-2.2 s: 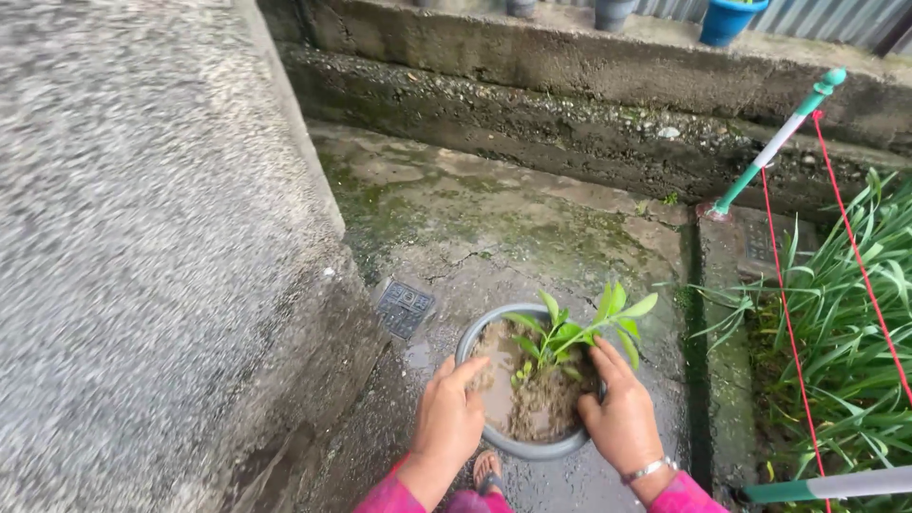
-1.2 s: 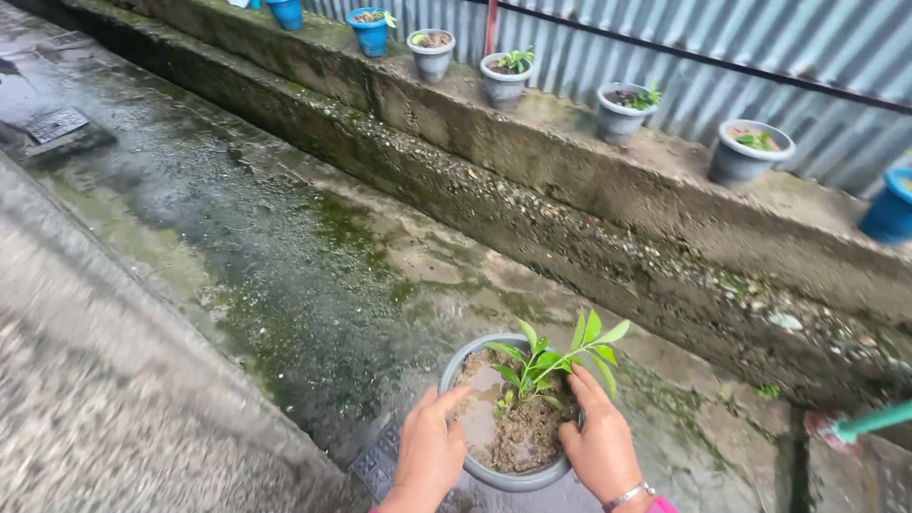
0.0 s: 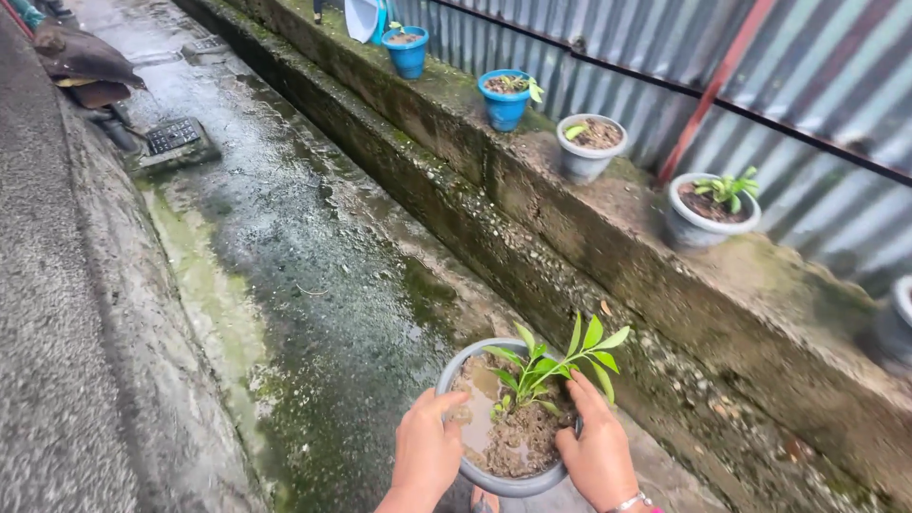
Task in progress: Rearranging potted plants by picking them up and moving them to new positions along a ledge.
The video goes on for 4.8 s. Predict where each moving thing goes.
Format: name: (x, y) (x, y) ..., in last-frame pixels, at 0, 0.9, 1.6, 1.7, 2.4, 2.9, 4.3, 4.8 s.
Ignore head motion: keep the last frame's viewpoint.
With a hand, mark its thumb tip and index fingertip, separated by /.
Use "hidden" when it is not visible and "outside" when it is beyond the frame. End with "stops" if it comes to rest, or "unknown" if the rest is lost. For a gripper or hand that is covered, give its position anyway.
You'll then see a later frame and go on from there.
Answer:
gray pot with tall leafy seedling: (509, 418) (423, 181) (423, 104) (424, 92) (437, 64) (444, 68) (444, 62) (444, 59)
left hand: (445, 427)/(467, 396) (389, 216)/(409, 205) (398, 137)/(413, 130) (401, 123)/(413, 117) (417, 83)/(430, 81) (426, 83)/(441, 81) (433, 85)/(443, 79) (434, 87)/(443, 83)
right hand: (571, 434)/(569, 383) (474, 220)/(478, 194) (462, 142)/(468, 125) (464, 132)/(469, 116) (470, 108)/(479, 94) (467, 112)/(482, 104) (458, 100)/(451, 97) (454, 112)/(449, 110)

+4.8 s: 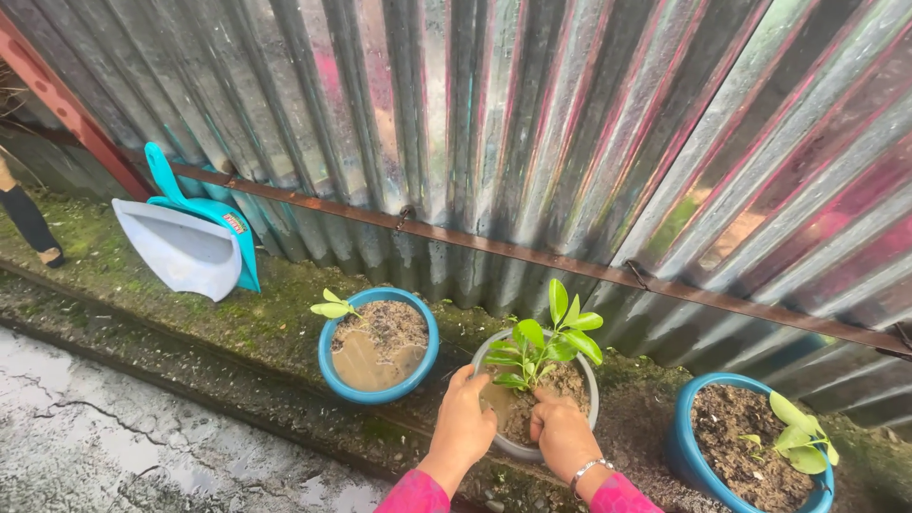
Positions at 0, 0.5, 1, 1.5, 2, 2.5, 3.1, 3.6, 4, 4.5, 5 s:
left hand: (485, 411)/(486, 377) (486, 409)/(482, 378) (488, 416)/(490, 378) (531, 447)/(530, 399) outside/(639, 460) outside outside outside outside unknown
right hand: (547, 438)/(539, 443) (546, 438)/(538, 444) (541, 428)/(534, 434) (554, 449)/(549, 403) outside/(665, 470) outside outside outside unknown

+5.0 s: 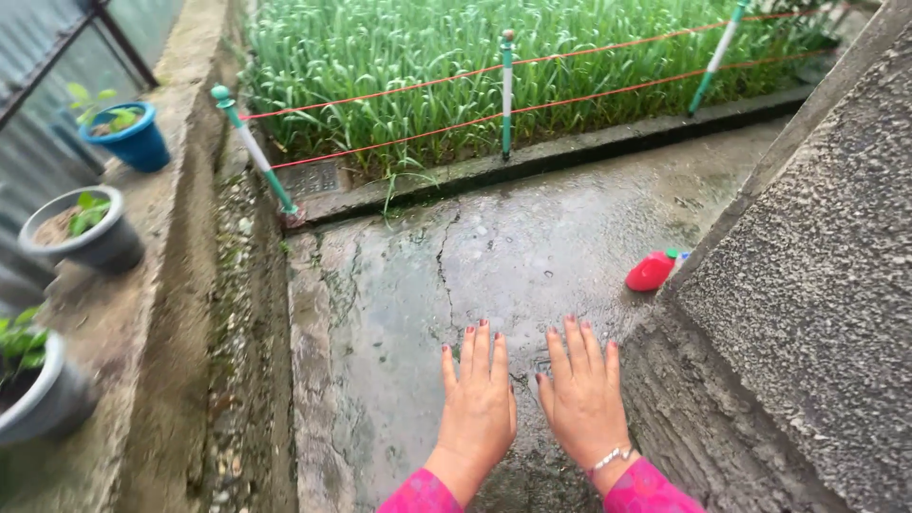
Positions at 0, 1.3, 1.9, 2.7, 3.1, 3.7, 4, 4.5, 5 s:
red watering jug with green cap and bottle spout: (651, 271) (651, 271) (651, 271) (651, 271) (651, 271) (665, 278) (659, 286) (666, 262) (685, 214)
left hand: (505, 388)/(501, 339) (614, 172)/(628, 143) (679, 149)/(696, 129) (671, 229)/(685, 212) (664, 262)/(670, 252) (665, 273)/(660, 275) (662, 287)/(648, 290) (681, 249)/(664, 256) (703, 191)/(689, 195)
right hand: (539, 377)/(549, 334) (630, 184)/(657, 154) (679, 164)/(712, 144) (676, 248)/(699, 239) (662, 276)/(683, 274) (663, 274)/(686, 275) (661, 277)/(679, 284) (671, 270)/(682, 268) (680, 230)/(689, 235)

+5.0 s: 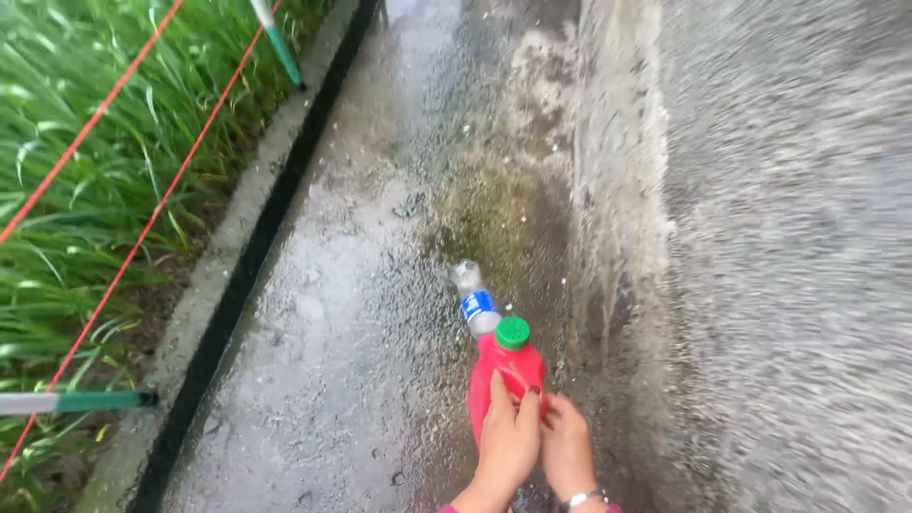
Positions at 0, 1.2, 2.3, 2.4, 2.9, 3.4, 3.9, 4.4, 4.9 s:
red watering jug with green cap and bottle spout: (507, 382) outside hidden hidden hidden hidden hidden hidden hidden
left hand: (532, 393)/(495, 370) outside unknown
right hand: (527, 413)/(536, 396) outside unknown

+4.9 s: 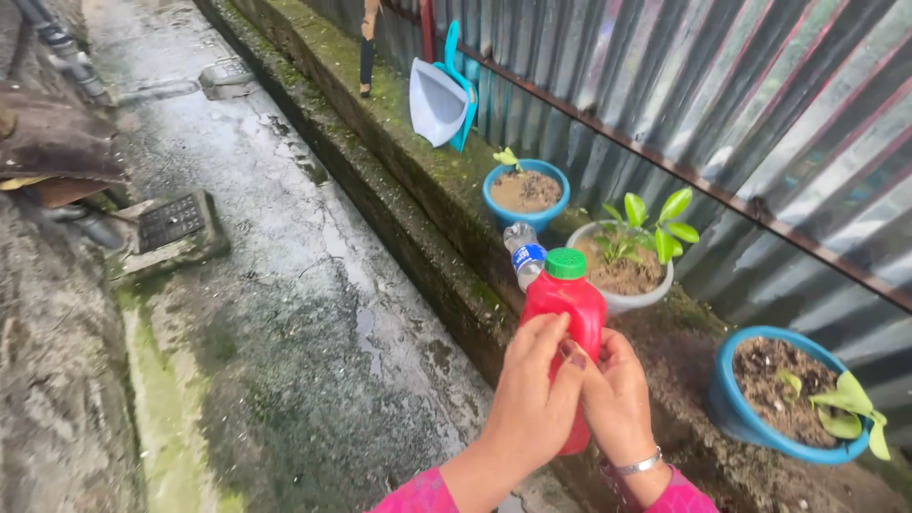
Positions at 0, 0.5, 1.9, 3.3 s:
red watering jug with green cap and bottle spout: (561, 331) (551, 265) (556, 226) (572, 205)
left hand: (575, 358)/(569, 318) (537, 257)/(529, 231) (548, 219)/(556, 206) (562, 199)/(573, 181)
right hand: (569, 349)/(576, 338) (558, 240)/(563, 244) (566, 180)/(565, 202) (585, 156)/(583, 178)

